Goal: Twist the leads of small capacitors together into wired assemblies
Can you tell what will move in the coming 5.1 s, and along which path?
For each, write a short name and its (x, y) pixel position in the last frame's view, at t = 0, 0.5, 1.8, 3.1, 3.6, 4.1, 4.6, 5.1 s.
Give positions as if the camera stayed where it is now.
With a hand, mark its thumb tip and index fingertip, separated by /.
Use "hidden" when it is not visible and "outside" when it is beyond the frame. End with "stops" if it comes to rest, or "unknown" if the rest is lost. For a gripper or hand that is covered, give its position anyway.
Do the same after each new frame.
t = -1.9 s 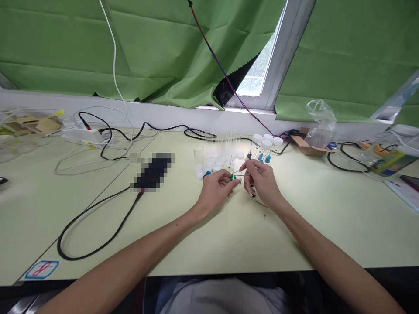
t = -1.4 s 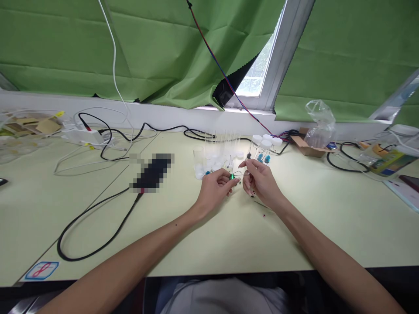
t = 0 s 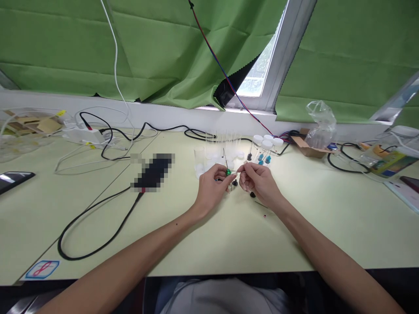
right hand: (245, 162)/(239, 173) (242, 167)/(236, 176) (241, 166)/(240, 175) (239, 169)/(242, 173) (240, 172)/(243, 171) (243, 162)/(243, 168) (240, 169)/(242, 182) (241, 168)/(244, 186)

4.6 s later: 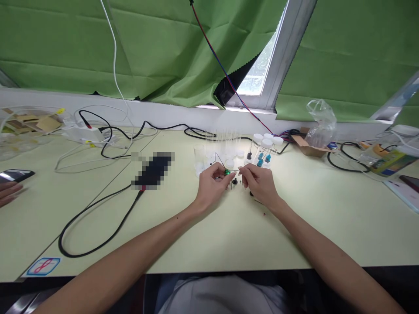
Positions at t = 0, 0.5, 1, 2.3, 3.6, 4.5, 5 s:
right hand: (240, 167)/(242, 180) (241, 167)/(244, 185) (240, 164)/(243, 185) (239, 171)/(247, 181) (243, 163)/(236, 168) (245, 168)/(244, 177) (245, 171)/(250, 181)

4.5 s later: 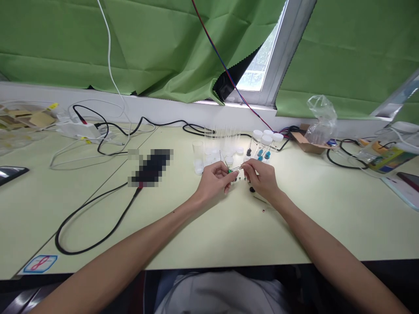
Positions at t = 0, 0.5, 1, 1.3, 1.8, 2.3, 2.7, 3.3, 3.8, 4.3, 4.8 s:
left hand: (242, 172)/(226, 178) (243, 174)/(230, 180) (245, 176)/(234, 182) (245, 175)/(234, 181) (246, 174)/(232, 181) (244, 173)/(231, 179) (240, 171)/(228, 176) (241, 170)/(233, 176) (242, 174)/(237, 177) stops
right hand: (244, 164)/(243, 174) (244, 167)/(249, 178) (250, 166)/(255, 182) (252, 165)/(255, 182) (252, 163)/(253, 180) (246, 163)/(250, 178) (241, 165)/(242, 176) (253, 153)/(249, 162) (241, 168)/(241, 178) stops

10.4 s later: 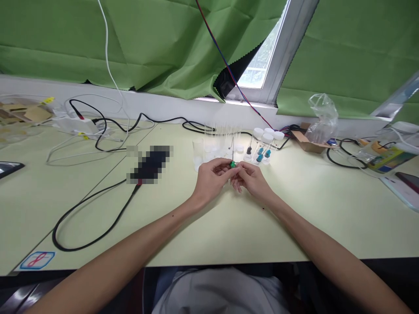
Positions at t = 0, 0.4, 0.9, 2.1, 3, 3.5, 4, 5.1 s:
green capacitor with wire leads: (233, 165) (234, 169) (234, 170) (231, 167) (230, 170) (231, 172) stops
left hand: (240, 170)/(235, 166) (240, 172)/(234, 173) (241, 173)/(234, 176) (240, 169)/(238, 176) (233, 173)/(228, 184) (232, 174)/(232, 180) (234, 179)/(235, 180) (236, 175)/(231, 185)
right hand: (235, 165)/(235, 176) (232, 169)/(235, 178) (233, 169)/(237, 179) (237, 163)/(240, 179) (233, 165)/(241, 182) (234, 169)/(244, 180) (238, 175)/(248, 178) (243, 154)/(244, 178)

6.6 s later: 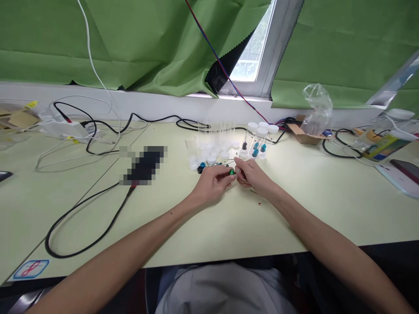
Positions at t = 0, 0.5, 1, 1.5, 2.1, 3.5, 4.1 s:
green capacitor with wire leads: (232, 172) (232, 174) (234, 176) (232, 170) (230, 165) stops
left hand: (235, 176)/(228, 186) (233, 177)/(235, 180) (229, 179)/(243, 173) (232, 173)/(241, 168) (235, 169)/(239, 162) (231, 168)/(235, 159) (230, 170)/(238, 161)
right hand: (232, 157)/(244, 176) (233, 162)/(245, 176) (230, 170)/(246, 176) (232, 163)/(247, 173) (234, 154)/(245, 173) stops

